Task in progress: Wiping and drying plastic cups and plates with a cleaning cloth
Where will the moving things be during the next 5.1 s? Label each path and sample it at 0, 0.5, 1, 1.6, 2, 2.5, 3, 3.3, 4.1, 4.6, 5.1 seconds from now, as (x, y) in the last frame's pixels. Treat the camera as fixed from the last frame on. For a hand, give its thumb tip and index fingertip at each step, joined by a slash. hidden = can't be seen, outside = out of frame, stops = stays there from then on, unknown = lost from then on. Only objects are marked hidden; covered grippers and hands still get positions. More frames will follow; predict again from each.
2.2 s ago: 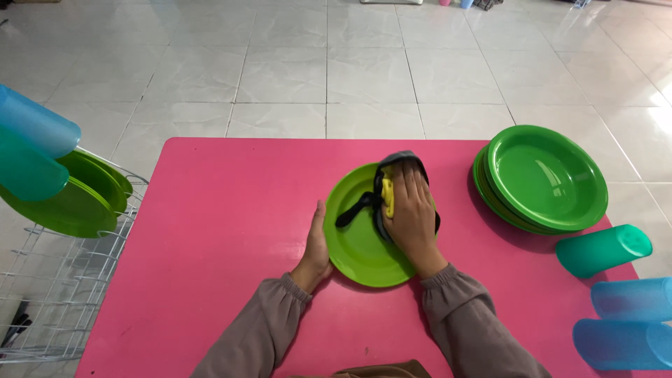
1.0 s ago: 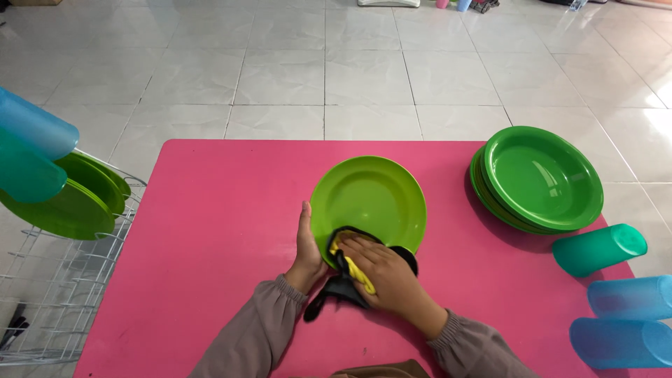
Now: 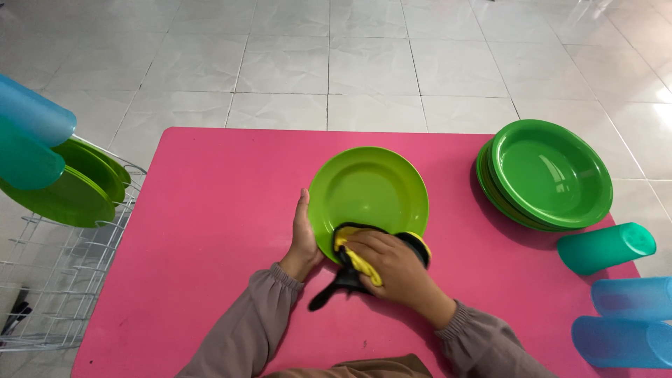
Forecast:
lime green plastic plate: (369, 207) (381, 223) (364, 204) (371, 206) (364, 205) (390, 231) (360, 196) (392, 179) (374, 228) (377, 231) (373, 218)
gray and yellow cleaning cloth: (370, 260) (396, 210) (403, 244) (362, 257) (412, 215) (363, 260) (386, 234) (438, 219) (411, 205) (354, 228) (395, 266)
left hand: (300, 189)/(335, 185) (317, 195)/(352, 196) (298, 189)/(328, 184) (305, 192)/(338, 190) (298, 189)/(327, 182) (329, 198)/(361, 207) (289, 180)/(328, 176) (292, 182)/(313, 173) (316, 196)/(345, 197) (316, 205)/(339, 204) (315, 197)/(344, 197)
right hand: (364, 273)/(345, 242) (376, 216)/(382, 185) (384, 254)/(382, 234) (349, 259)/(339, 233) (394, 225)/(399, 192) (349, 267)/(346, 234) (375, 251)/(364, 232) (428, 217)/(436, 204) (414, 196)/(417, 187) (328, 243)/(319, 200) (380, 289)/(362, 261)

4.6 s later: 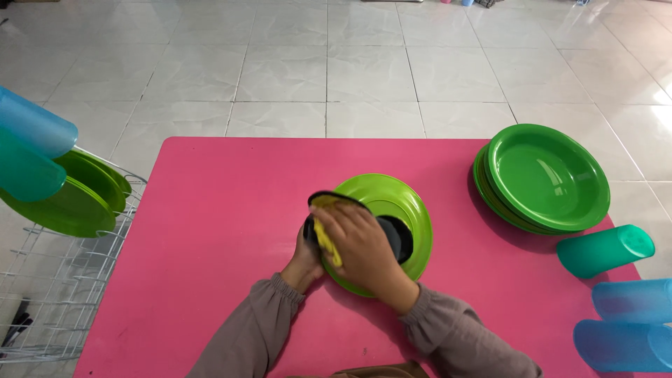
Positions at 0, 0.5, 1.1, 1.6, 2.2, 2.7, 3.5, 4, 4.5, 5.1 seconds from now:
lime green plastic plate: (376, 235) (372, 222) (370, 234) (377, 235) (368, 222) (379, 237) (367, 228) (375, 233) (378, 247) (369, 221)
gray and yellow cleaning cloth: (352, 232) (394, 270) (399, 209) (348, 237) (403, 276) (355, 256) (413, 254) (357, 266) (395, 217) (376, 274)
left hand: (314, 210)/(338, 209) (314, 202)/(342, 202) (314, 203)/(344, 202) (310, 207)/(335, 207) (308, 200)/(333, 199) (320, 205)/(347, 210) (311, 201)/(339, 200) (318, 203)/(349, 210) (327, 206)/(354, 210) (308, 204)/(337, 199)
right hand: (326, 248)/(317, 205) (379, 293)/(360, 265) (384, 204)/(396, 164) (328, 259)/(312, 209) (393, 294)/(378, 280) (343, 272)/(321, 248) (402, 259)/(421, 226) (339, 280)/(323, 257) (385, 224)/(380, 193) (359, 296)/(358, 266)

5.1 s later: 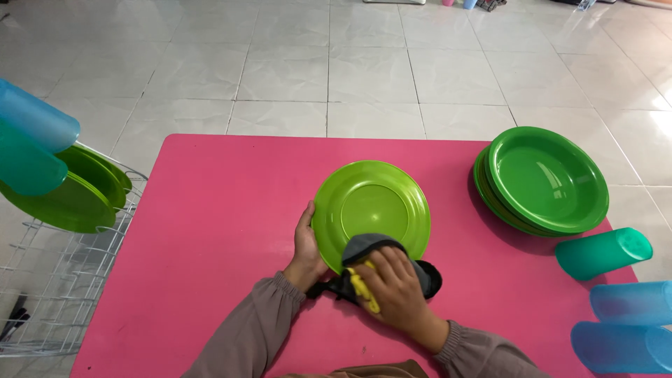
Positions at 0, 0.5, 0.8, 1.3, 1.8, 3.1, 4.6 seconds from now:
lime green plastic plate: (372, 219) (372, 229) (364, 223) (374, 228) (367, 225) (375, 236) (376, 221)
gray and yellow cleaning cloth: (379, 272) (378, 235) (399, 244) (364, 238) (404, 248) (416, 225) (370, 264)
right hand: (361, 294)/(361, 264) (369, 246)/(364, 213) (391, 254)/(394, 222) (352, 245)/(346, 212) (390, 257)/(403, 224) (408, 227)/(408, 213) (355, 275)/(357, 248)

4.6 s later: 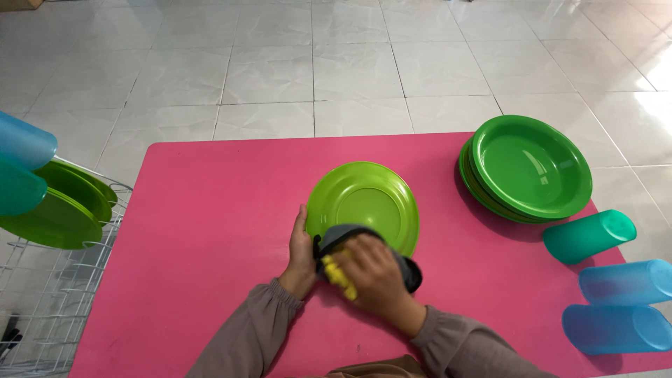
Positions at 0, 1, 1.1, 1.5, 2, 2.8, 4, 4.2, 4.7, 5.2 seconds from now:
lime green plastic plate: (362, 219) (362, 228) (363, 227) (362, 223) (362, 233) (354, 219) (83, 247) (8, 290) (10, 262) (26, 240)
gray and yellow cleaning cloth: (357, 262) (376, 240) (363, 251) (373, 242) (385, 204) (360, 249) (391, 233) (390, 229) stops
left hand: (301, 206)/(331, 205) (302, 207)/(335, 204) (304, 209)/(336, 207) (300, 208)/(332, 204) (304, 210)/(335, 207) (285, 203)/(322, 199) (43, 296)/(45, 271) (10, 316)/(0, 306) (20, 264)/(26, 259) (47, 233)/(49, 239)
right hand: (343, 275)/(343, 248) (363, 246)/(374, 218) (349, 262)/(355, 231) (357, 257)/(361, 226) (371, 191)/(388, 165) (344, 259)/(339, 236) (384, 229)/(390, 207) stops

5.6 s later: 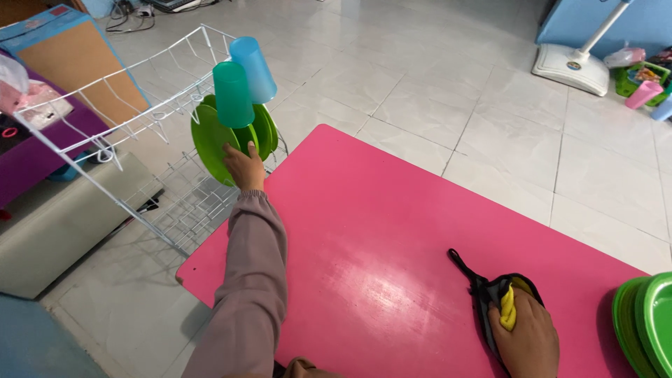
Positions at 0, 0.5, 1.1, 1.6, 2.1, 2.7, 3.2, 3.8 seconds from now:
gray and yellow cleaning cloth: (506, 313) (507, 309) (528, 318) (607, 353) (607, 353) (607, 353) (607, 353) (545, 317)
darker green deep plastic plate: (662, 325) (662, 325) (662, 325) (662, 325) outside (668, 302) (487, 249) (443, 233)
left hand: (250, 143)/(226, 142) (331, 163)/(309, 140) (424, 251)/(423, 222) (428, 252)/(427, 222) (436, 254)/(435, 222) (436, 254)/(435, 225) (420, 218)/(447, 220) (406, 216)/(428, 218)
right hand: (492, 307)/(511, 290) (484, 304)/(518, 285) (523, 304)/(541, 285) outside outside outside (507, 314)/(504, 304) (490, 310)/(532, 282)

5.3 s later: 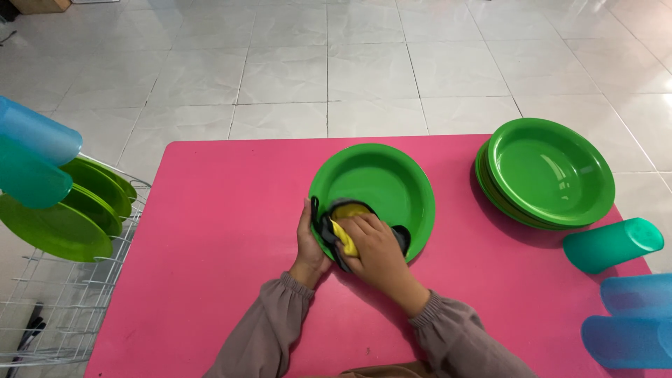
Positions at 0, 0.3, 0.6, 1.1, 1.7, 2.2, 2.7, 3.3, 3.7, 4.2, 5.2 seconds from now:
gray and yellow cleaning cloth: (355, 234) (402, 232) (398, 200) (366, 256) (387, 204) (390, 259) (390, 204) (394, 256) (418, 209) (373, 260) (378, 211)
darker green deep plastic plate: (372, 205) (366, 204) (381, 218) (373, 209) (384, 223) (374, 215) (384, 225) (367, 210) (389, 232) (381, 221) (387, 235)
left hand: (304, 199)/(336, 194) (303, 199)/(331, 188) (315, 205)/(346, 199) (309, 203)/(339, 196) (317, 206)/(349, 202) (308, 201)/(342, 195) (317, 203)/(351, 200) (302, 199)/(337, 191) (323, 206)/(356, 205) (315, 202)/(350, 201) (324, 205)/(353, 207)
right hand: (339, 244)/(339, 220) (390, 243)/(391, 218) (380, 205)/(383, 178) (351, 267)/(354, 241) (366, 207)/(372, 188) (379, 269)/(378, 253) (368, 208)/(369, 187) (383, 270)/(378, 244) (398, 211)/(399, 194) (365, 281)/(356, 258) (362, 219)/(359, 203)

